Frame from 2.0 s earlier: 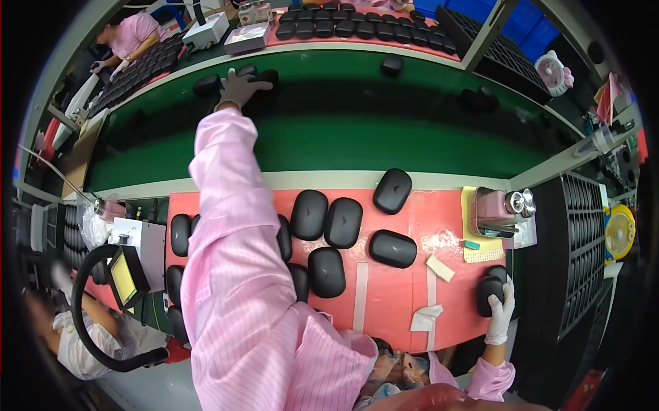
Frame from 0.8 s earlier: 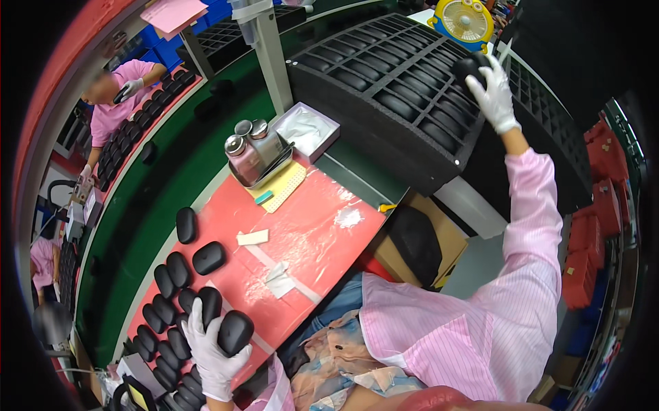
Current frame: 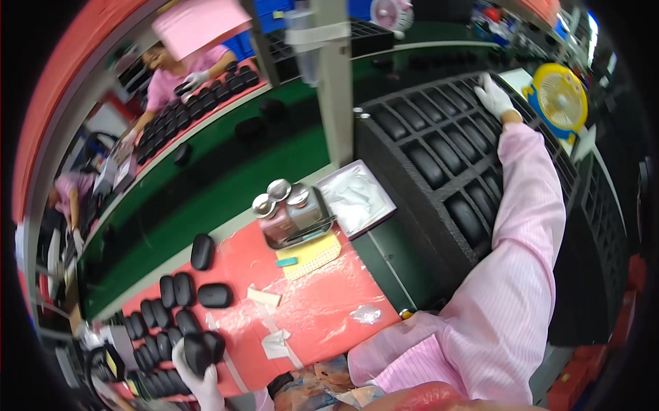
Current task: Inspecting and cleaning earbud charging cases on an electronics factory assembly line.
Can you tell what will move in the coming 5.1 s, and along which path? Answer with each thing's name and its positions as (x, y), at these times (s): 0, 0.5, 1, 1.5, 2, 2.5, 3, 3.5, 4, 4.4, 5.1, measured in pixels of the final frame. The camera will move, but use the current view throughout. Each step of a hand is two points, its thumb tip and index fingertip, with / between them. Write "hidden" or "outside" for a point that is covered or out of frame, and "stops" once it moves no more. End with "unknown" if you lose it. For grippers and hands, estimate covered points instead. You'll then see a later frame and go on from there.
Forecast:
black earbud charging case: (197, 353) (244, 352) (240, 383) (246, 375) (223, 408) (167, 403) (178, 404) outside (203, 402) (218, 395) (219, 400)
small white cleaning cloth: (276, 344) hidden hidden hidden (274, 340) (264, 343) (276, 342) (200, 397) (217, 400) (220, 403) (221, 382)
left hand: (213, 366)/(183, 340) (231, 365)/(237, 328) (247, 399)/(236, 374) (233, 387)/(239, 361) (184, 407)/(224, 379) (159, 410)/(163, 399) outside/(169, 403) outside/(174, 378) (173, 399)/(190, 371) (182, 383)/(206, 366) (186, 395)/(210, 371)
right hand: (475, 86)/(480, 80) (300, 375)/(252, 336) (254, 387)/(236, 347) (341, 326)/(337, 328) (288, 337)/(286, 325) (281, 339)/(265, 333) (290, 337)/(278, 333) (215, 395)/(198, 398) (225, 394)/(214, 402) (234, 397)/(216, 404) (242, 384)/(221, 386)

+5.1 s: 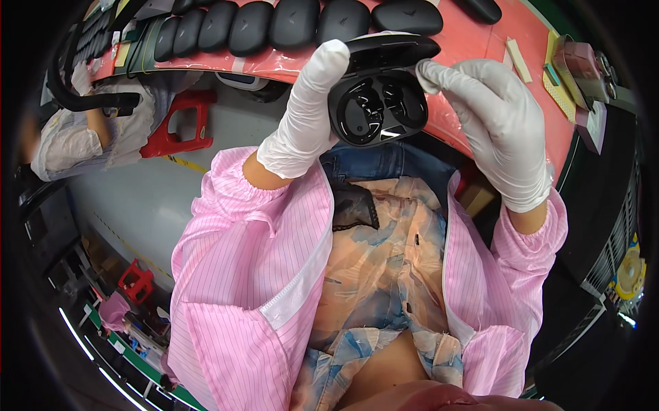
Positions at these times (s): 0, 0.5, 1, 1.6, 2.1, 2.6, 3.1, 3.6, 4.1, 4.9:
black earbud charging case: (379, 98) (395, 104) (403, 113) (422, 117) (432, 81) (442, 113) (436, 102) (431, 98) (434, 105) (433, 111)
small white cleaning cloth: (427, 76) (494, 67) (471, 92) hidden (496, 93) (530, 117) (525, 126) (507, 109) (500, 105) (487, 96)
left hand: (330, 35)/(400, 46) (346, 23)/(427, 69) (369, 33)/(433, 78) (432, 81)/(449, 89) (410, 50)/(436, 61) (452, 155)/(460, 82) (444, 124)/(461, 90) (442, 114)/(455, 53) (452, 115)/(464, 36) (420, 47)/(465, 84)
right hand: (444, 107)/(419, 81) (490, 86)/(487, 66) (477, 104)/(468, 93) unknown

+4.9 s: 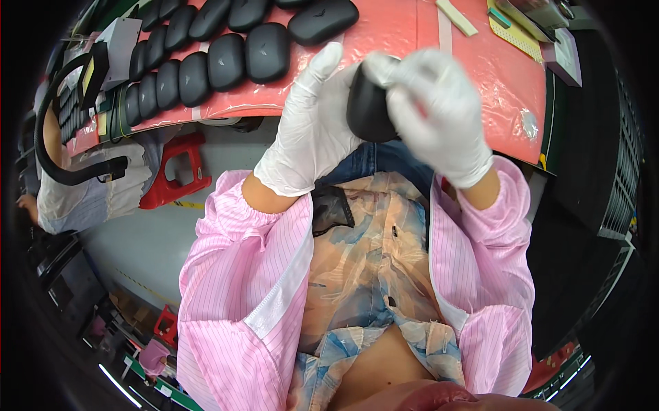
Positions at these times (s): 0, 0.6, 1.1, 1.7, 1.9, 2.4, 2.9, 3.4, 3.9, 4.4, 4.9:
black earbud charging case: (373, 101) (370, 69) (342, 93) (340, 86) (427, 82) (533, 76) stops
black earbud charging case: outside outside outside outside outside outside (406, 87) (438, 105) (427, 142) (227, 170) (160, 145)
small white cleaning cloth: (379, 69) (370, 119) (428, 42) (448, 66) (466, 71) (511, 88) (511, 88) (511, 88) (511, 88) (417, 67) (426, 62)
left hand: (328, 45)/(395, 62) (325, 41)/(374, 43) (301, 33)/(407, 42) (301, 34)/(355, 37) (418, 54)/(413, 35) (422, 18)/outside (399, 118)/(390, 53) (424, 146)/(426, 78) (403, 167)/(420, 95) (184, 181)/(251, 125) (141, 149)/(152, 139)
right hand: (399, 86)/(380, 72) (377, 124)/(358, 121) (439, 57)/(424, 31) (434, 98)/(441, 60) (428, 109)/(451, 58) (504, 88)/(532, 57) (426, 116)/(424, 66) (497, 113)/(484, 73) (453, 116)/(451, 85) (426, 79)/(422, 66) (434, 72)/(428, 54)

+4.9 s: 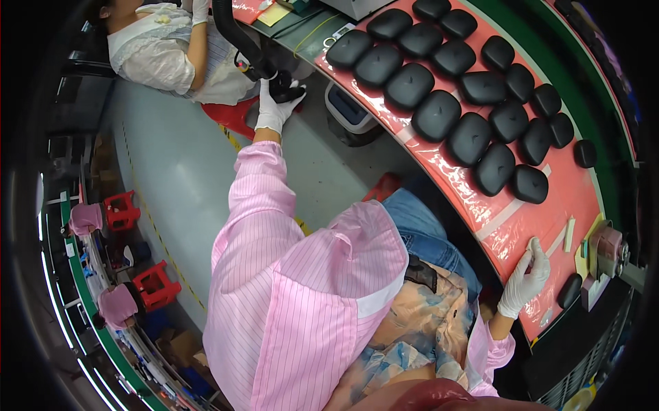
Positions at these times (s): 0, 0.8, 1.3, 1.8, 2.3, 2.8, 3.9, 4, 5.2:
black earbud charging case: (285, 88) (477, 214) (504, 232) (509, 242) (493, 242) (498, 241) (505, 253) (503, 256) (515, 254)
small white cleaning cloth: (533, 245) (519, 235) (503, 257) (500, 259) (520, 242) (527, 238) (546, 254) (542, 251) (624, 258)
left hand: (269, 74)/(282, 75) (441, 173)/(503, 164) (494, 187)/(528, 199) (517, 207)/(535, 212) (512, 179)/(519, 215) (510, 182)/(516, 222) (519, 198)/(518, 235) (519, 201)/(518, 236) (519, 246)/(523, 233)
right hand: (529, 251)/(536, 238) (511, 241)/(513, 227) (495, 252)/(495, 243) (495, 264)/(490, 249) (519, 245)/(516, 233) (531, 251)/(524, 238) (535, 260)/(541, 248) (529, 257)/(534, 245) (616, 267)/(619, 257)

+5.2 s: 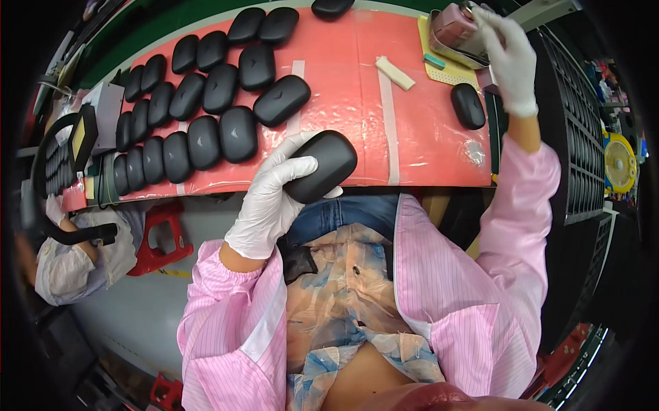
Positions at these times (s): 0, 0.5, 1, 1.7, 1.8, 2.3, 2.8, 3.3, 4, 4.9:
black earbud charging case: (320, 166) (331, 177) (334, 198) (329, 173) (330, 171) (331, 173) (331, 175) (343, 171) (342, 173) (325, 169)
small white cleaning cloth: (476, 12) (409, 117) (398, 118) (378, 123) (395, 126) (335, 177) (385, 157) (393, 152) (373, 154) (371, 135)
left hand: (308, 161)/(321, 138) (339, 199)/(320, 143) (299, 148)/(359, 166) (287, 131)/(346, 147) (286, 128)/(347, 148) (310, 152)/(338, 158) (316, 154)/(353, 164) (352, 194)/(336, 135) (353, 184)/(326, 117) (281, 127)/(332, 138)
right hand: (482, 31)/(474, 20) (344, 200)/(334, 159) (397, 133)/(392, 114) (394, 131)/(381, 122) (406, 133)/(397, 120) (367, 177)/(346, 165) (380, 175)/(373, 154) (392, 160)/(381, 139) (361, 184)/(354, 164) (391, 155)/(362, 140)

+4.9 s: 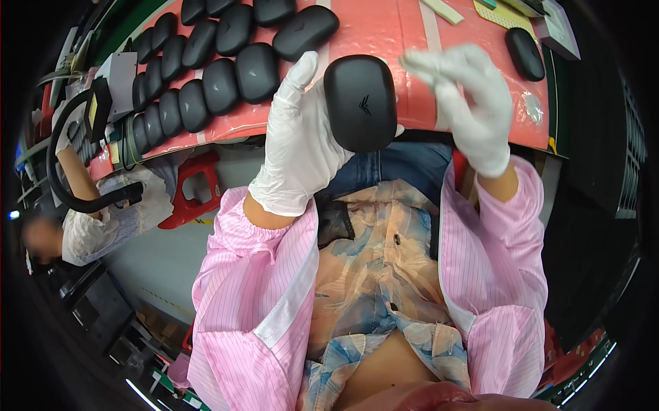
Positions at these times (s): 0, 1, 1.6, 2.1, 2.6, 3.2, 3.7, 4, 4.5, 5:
black earbud charging case: (524, 53) (524, 53) (524, 53) (519, 48) (613, 93) hidden hidden hidden hidden hidden
black earbud charging case: (360, 103) (352, 107) (351, 89) (521, 66) (600, 110) hidden hidden hidden hidden hidden
small white cleaning cloth: (416, 65) (434, 59) (456, 66) stops
left hand: (303, 54)/(368, 68) (303, 46)/(412, 46) (314, 38)/(384, 36) (392, 71)/(396, 56) (387, 76)/(389, 65) (388, 89)/(393, 80) (414, 107)/(419, 92) outside outside unknown
right hand: (440, 91)/(404, 69) (441, 78)/(421, 50) (457, 107)/(463, 65) (524, 73)/(529, 61) (607, 130)/(608, 108) unknown

